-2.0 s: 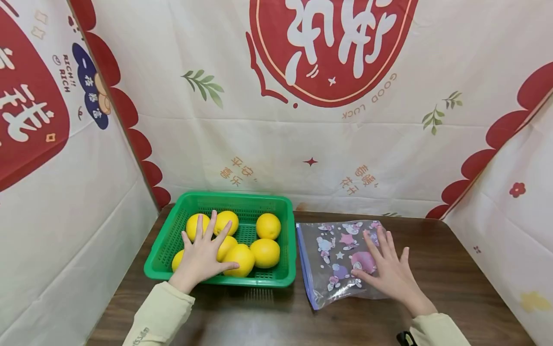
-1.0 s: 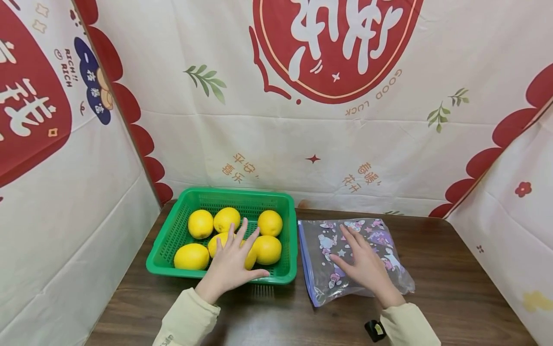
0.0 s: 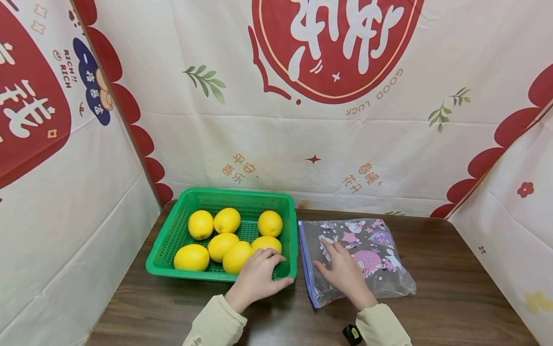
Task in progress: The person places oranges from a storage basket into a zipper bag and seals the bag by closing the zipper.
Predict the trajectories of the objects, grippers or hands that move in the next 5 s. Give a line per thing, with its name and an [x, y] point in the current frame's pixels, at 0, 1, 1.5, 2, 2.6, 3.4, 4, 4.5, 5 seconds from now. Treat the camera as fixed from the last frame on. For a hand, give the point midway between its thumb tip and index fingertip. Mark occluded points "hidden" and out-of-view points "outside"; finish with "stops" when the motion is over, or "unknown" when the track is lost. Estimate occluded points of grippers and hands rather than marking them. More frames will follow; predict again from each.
clear zipper bag with cartoon print: [354, 259] [354, 259] [354, 259] [354, 257] [355, 255] [361, 247] [356, 245] [355, 248] [342, 253]
left hand: [298, 271] [298, 280] [298, 280] [298, 280] [298, 281] [299, 282] [316, 251] [332, 254] [320, 255]
right hand: [326, 251] [319, 261] [318, 267] [318, 270] [327, 264] [348, 247] [352, 245] [347, 255] [369, 251]

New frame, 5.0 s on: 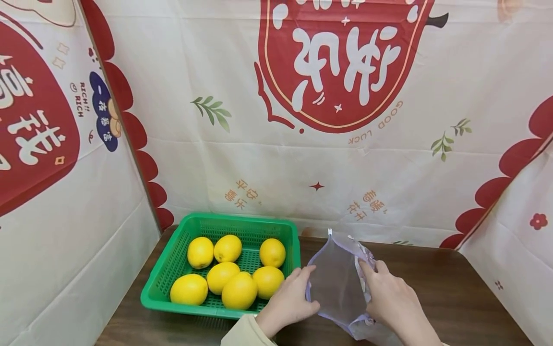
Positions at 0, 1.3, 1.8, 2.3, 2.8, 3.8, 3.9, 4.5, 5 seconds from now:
clear zipper bag with cartoon print: [347, 285] [348, 289] [353, 289] [354, 287] [354, 280] [353, 278] [353, 277] [354, 278] [359, 278]
orange: [239, 290] [239, 290] [239, 290] [240, 282] [241, 281] [247, 280] [254, 276] [305, 269] [327, 277]
left hand: [324, 286] [329, 293] [284, 275] [267, 276] [265, 279] [270, 272] [275, 267] [323, 258] [345, 267]
right hand: [376, 282] [376, 282] [373, 275] [363, 268] [364, 265] [363, 260] stops

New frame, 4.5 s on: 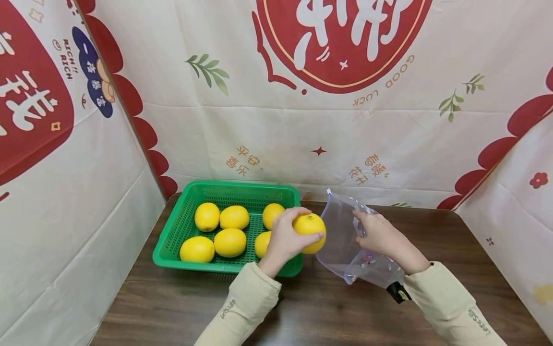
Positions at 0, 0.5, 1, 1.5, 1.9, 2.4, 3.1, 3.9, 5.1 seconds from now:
orange: [308, 234] [330, 241] [327, 237] [363, 237] [367, 234] stops
left hand: [325, 223] [347, 232] [344, 232] [337, 226] [312, 225] [283, 229] [283, 237] [285, 243] [286, 246]
right hand: [365, 224] [366, 222] [369, 220] [373, 214] stops

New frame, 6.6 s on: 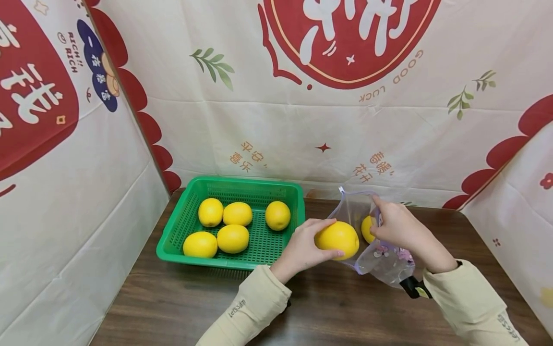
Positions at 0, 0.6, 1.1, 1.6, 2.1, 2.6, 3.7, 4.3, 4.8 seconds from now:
orange: [337, 240] [361, 258] [391, 271] stops
orange: [200, 245] [200, 245] [200, 245] [200, 245] [202, 245] [203, 245] [204, 245] [205, 237] [255, 226]
left hand: [349, 235] [336, 229] [277, 220] [226, 224] [212, 232] [215, 235] [219, 241] [219, 231] [268, 223]

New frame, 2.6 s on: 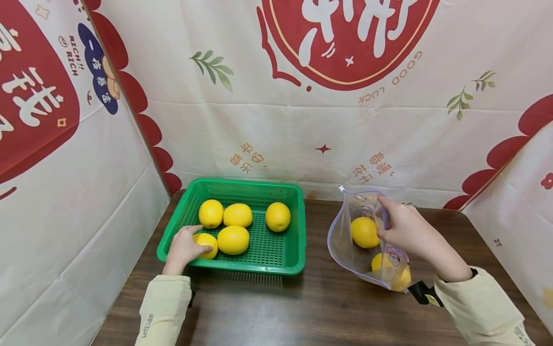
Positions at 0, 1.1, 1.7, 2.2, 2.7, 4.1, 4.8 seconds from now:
orange: [203, 246] [204, 246] [205, 238] [255, 228] [317, 222] [353, 255] [353, 257]
left hand: [215, 236] [219, 243] [219, 233] [268, 224] [328, 222] [338, 241] [267, 219]

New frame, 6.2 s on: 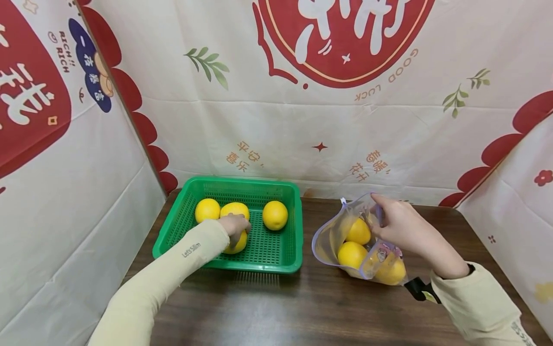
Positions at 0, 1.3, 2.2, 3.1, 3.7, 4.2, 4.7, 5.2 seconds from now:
orange: [352, 256] [352, 255] [352, 256] [353, 267] stops
orange: [234, 213] [263, 220] [356, 225] [339, 251] stops
left hand: [250, 241] [278, 221] [368, 224] [337, 232] [272, 216] [251, 230] [248, 240] [246, 246]

